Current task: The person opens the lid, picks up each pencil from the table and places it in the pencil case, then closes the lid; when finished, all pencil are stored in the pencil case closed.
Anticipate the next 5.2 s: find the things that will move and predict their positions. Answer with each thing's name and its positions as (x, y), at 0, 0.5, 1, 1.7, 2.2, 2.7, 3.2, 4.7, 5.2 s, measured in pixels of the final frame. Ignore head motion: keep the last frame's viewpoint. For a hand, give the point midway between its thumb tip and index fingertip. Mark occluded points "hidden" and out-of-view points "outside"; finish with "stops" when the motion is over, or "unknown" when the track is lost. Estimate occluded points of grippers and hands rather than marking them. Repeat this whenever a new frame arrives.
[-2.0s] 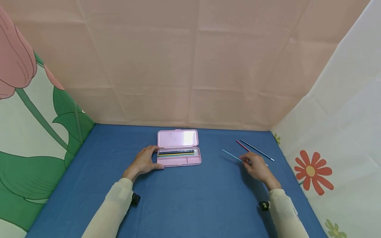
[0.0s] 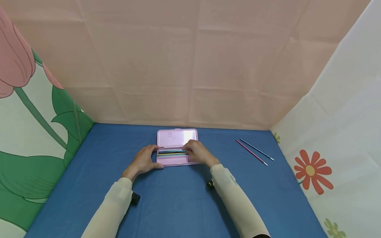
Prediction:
red pencil: (251, 153) (251, 153) (251, 153) (251, 153) (251, 153) (251, 153) (251, 153) (245, 152) (233, 152)
right hand: (182, 151) (175, 151) (175, 151) (187, 151) (214, 153) (236, 155) (248, 154) (248, 154) (236, 153)

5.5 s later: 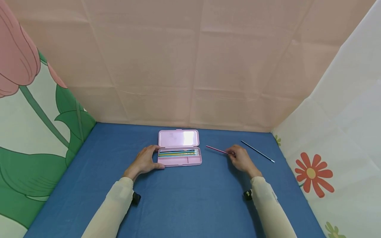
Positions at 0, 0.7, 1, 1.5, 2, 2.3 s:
red pencil: (224, 152) (204, 150) (196, 149) (184, 150) (179, 150) hidden
right hand: (225, 153) (205, 151) (196, 150) (185, 150) (179, 150) unknown

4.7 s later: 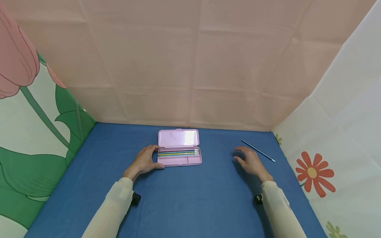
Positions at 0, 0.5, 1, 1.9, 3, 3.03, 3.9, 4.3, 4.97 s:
dark blue pencil: (258, 151) (258, 151) (258, 151) (255, 152) (243, 149) (242, 149) (211, 146) (202, 146) (186, 146)
right hand: (232, 153) (248, 151) (253, 150) (253, 151) (241, 149) (240, 149) (210, 146) (199, 147) (185, 146)

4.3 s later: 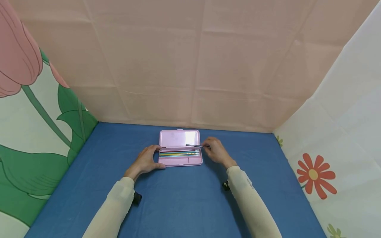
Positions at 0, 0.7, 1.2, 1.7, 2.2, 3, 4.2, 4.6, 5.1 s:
dark blue pencil: (203, 146) (187, 146) (180, 148) stops
right hand: (200, 147) (186, 147) (178, 148) (175, 149) (174, 149) (182, 143) (196, 138) (195, 137) (197, 135)

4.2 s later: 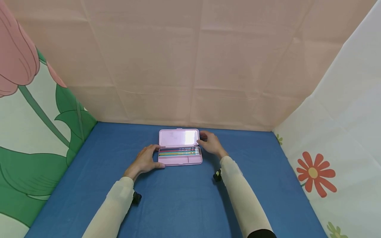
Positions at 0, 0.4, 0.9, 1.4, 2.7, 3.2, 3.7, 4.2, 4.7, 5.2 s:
left hand: (160, 156) (160, 156) (160, 156) (160, 156) (168, 151) (172, 152) stops
right hand: (195, 137) (194, 136) (196, 134) (195, 135) (189, 152) (183, 153) stops

